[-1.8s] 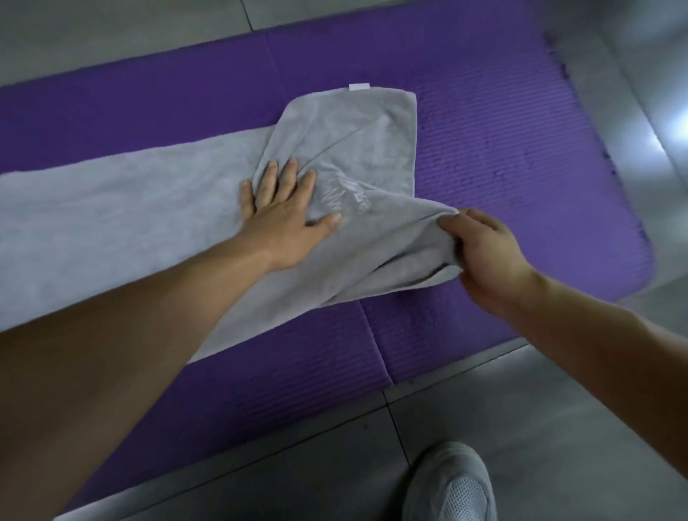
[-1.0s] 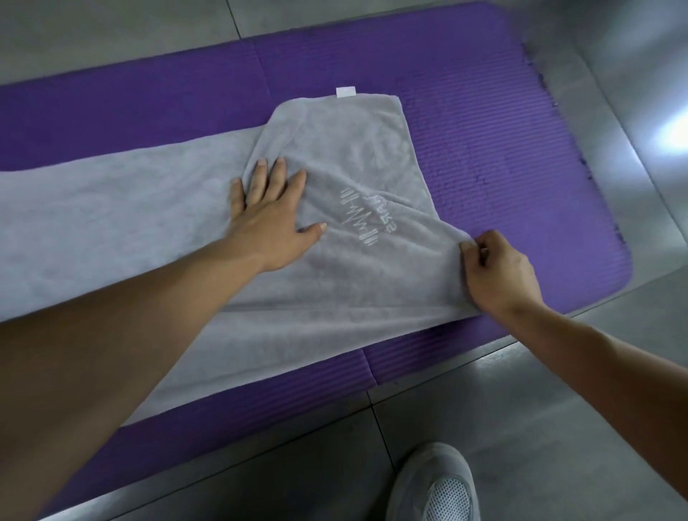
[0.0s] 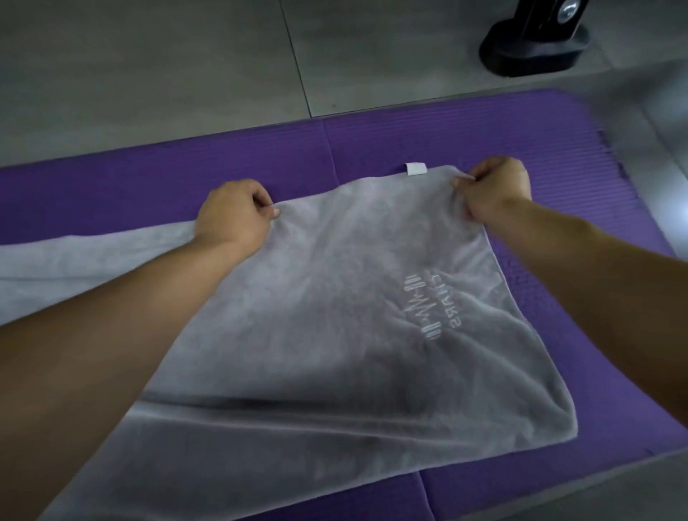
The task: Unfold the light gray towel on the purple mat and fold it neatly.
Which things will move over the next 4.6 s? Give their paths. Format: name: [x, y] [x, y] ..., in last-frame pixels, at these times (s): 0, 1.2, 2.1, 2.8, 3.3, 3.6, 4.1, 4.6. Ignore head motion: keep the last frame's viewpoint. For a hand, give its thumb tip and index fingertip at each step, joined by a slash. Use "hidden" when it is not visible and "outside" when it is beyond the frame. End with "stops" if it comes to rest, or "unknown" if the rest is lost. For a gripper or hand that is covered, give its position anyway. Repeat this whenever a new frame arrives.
light gray towel: [242, 333] [244, 331] [173, 351] [154, 333] [72, 381] [48, 373] outside outside
left hand: [276, 204]/[268, 207] [265, 215]/[247, 183] [1, 226]/outside outside outside outside outside outside
right hand: [454, 178]/[466, 181] [390, 179]/[417, 153] [156, 198]/[166, 195] [84, 203]/[84, 198] outside outside outside outside

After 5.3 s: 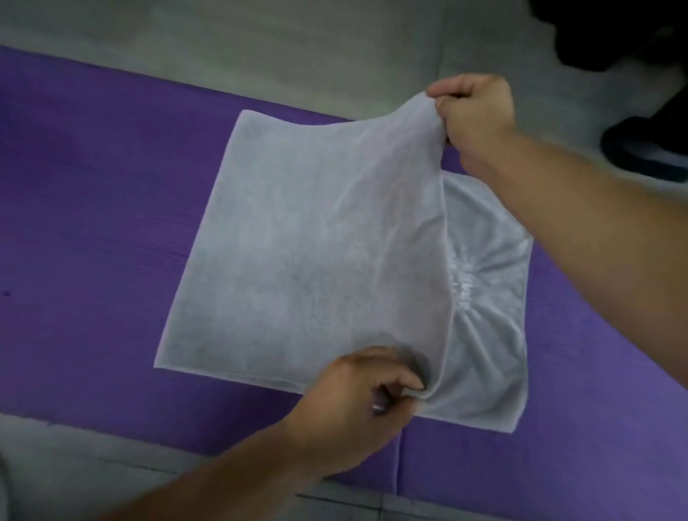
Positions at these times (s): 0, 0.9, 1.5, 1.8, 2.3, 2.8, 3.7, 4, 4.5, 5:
light gray towel: [333, 263] [374, 276] [392, 295] [381, 297] [300, 268] [237, 251] [322, 263] [326, 261] [330, 264] [328, 269]
left hand: [414, 398]/[422, 395] [555, 442]/[534, 439] [238, 342]/[204, 353] [228, 349]/[203, 351] [102, 357]/[104, 349] [33, 332]/[38, 336] [346, 411]/[338, 418] [363, 393]/[359, 399] [307, 336]/[283, 293] [337, 346]/[294, 287]
right hand: [446, 107]/[428, 93] [536, 217]/[543, 191] [361, 177]/[356, 168] [304, 139]/[314, 123] [228, 102]/[228, 103] [147, 85]/[152, 91] [414, 142]/[406, 122] [402, 160]/[416, 147] [419, 173]/[426, 152] [344, 243]/[351, 200]

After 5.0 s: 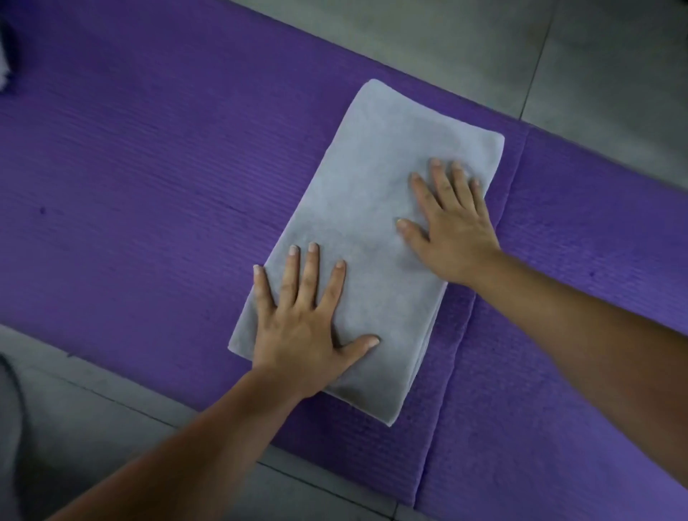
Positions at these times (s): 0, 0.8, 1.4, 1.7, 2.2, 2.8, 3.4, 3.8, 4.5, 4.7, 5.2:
light gray towel: [371, 247] [362, 261] [271, 203] [281, 205] [315, 201] [318, 199] [312, 205] [307, 206] [311, 211] stops
left hand: [375, 334]/[337, 261] [255, 296]/[238, 291] [150, 248]/[143, 260] [214, 297]/[199, 299] [300, 303]/[280, 258] [307, 305]/[270, 253] [309, 307]/[282, 261] [301, 286]/[278, 265] [303, 296]/[269, 248] [302, 296]/[269, 248] [281, 221]/[268, 189]
right hand: [400, 222]/[416, 175] [345, 130]/[339, 115] [268, 56]/[278, 57] [318, 34]/[346, 65] [359, 145]/[373, 120] [381, 103]/[387, 84] [369, 114]/[380, 97] [299, 133]/[303, 97] [312, 114]/[326, 79] [338, 111]/[360, 69] [323, 213]/[330, 172]

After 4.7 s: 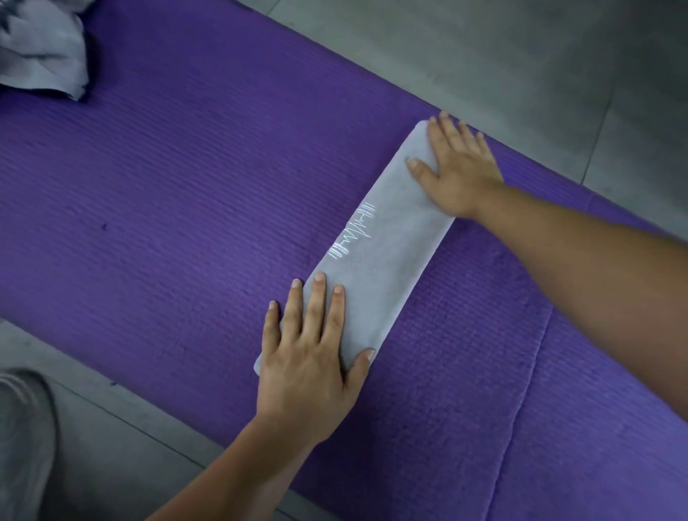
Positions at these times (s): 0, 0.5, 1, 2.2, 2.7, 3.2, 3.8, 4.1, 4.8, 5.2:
light gray towel: [376, 258] [379, 260] [401, 263] [544, 309] [449, 289] [464, 288] [465, 289] [457, 293] [450, 290] [445, 290]
left hand: [365, 347]/[332, 291] [352, 267]/[339, 232] [406, 242]/[403, 228] [611, 282]/[570, 222] [477, 236]/[437, 217] [464, 250]/[451, 254] [464, 264]/[468, 271] [437, 281]/[432, 249] [450, 291]/[454, 223] [481, 227]/[455, 224]
right hand: [411, 160]/[434, 121] [393, 262]/[401, 220] [436, 251]/[439, 244] [627, 312]/[650, 273] [504, 260]/[526, 251] [500, 283]/[499, 290] [498, 279]/[492, 282] [466, 298]/[489, 298] [514, 258]/[521, 238] [519, 249]/[522, 247]

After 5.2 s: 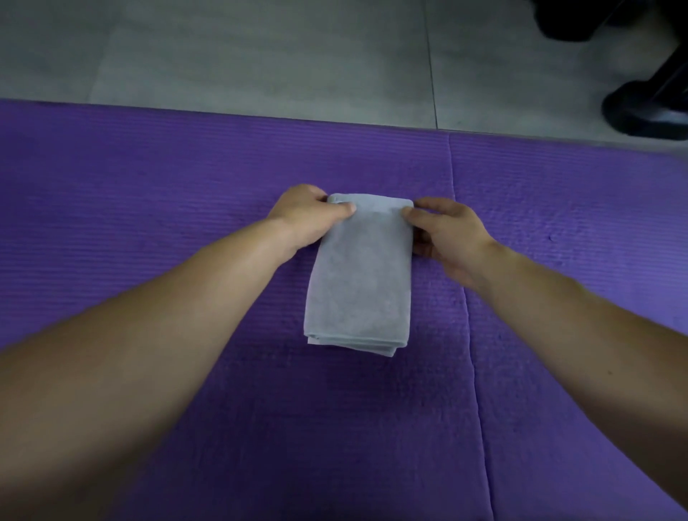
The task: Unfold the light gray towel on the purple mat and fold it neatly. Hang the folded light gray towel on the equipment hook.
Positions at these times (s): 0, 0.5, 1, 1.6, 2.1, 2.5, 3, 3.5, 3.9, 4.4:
left hand: [360, 208]/[342, 214] [377, 210]/[351, 194] unknown

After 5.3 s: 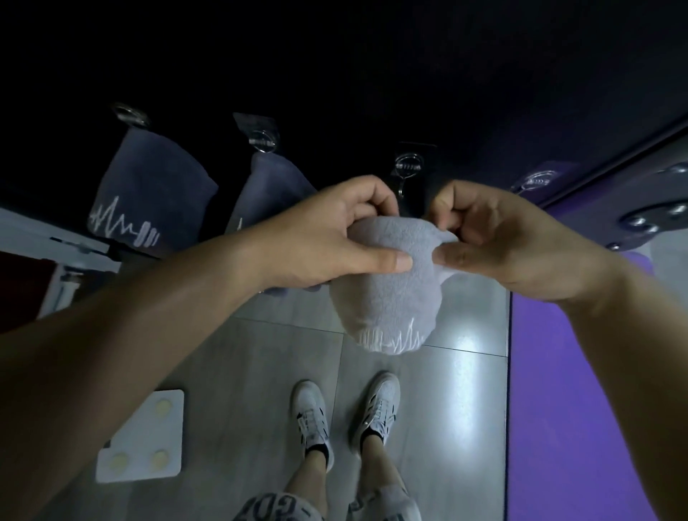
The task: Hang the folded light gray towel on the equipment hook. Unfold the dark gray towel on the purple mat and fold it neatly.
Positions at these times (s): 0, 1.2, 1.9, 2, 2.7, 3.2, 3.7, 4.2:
light gray towel: [389, 281] [403, 232] [399, 227] [399, 230] [402, 235] [393, 236] [393, 236] hidden
left hand: [410, 264]/[394, 230] [373, 202]/[392, 187] [399, 240]/[388, 181] [398, 231]/[387, 181] [404, 226]/[393, 199] [391, 339]/[366, 326] [549, 445]/[531, 397] outside
right hand: [435, 256]/[442, 232] [439, 227]/[411, 193] [420, 225]/[410, 185] [424, 219]/[406, 189] [438, 223]/[415, 193] [457, 354]/[454, 328] outside outside

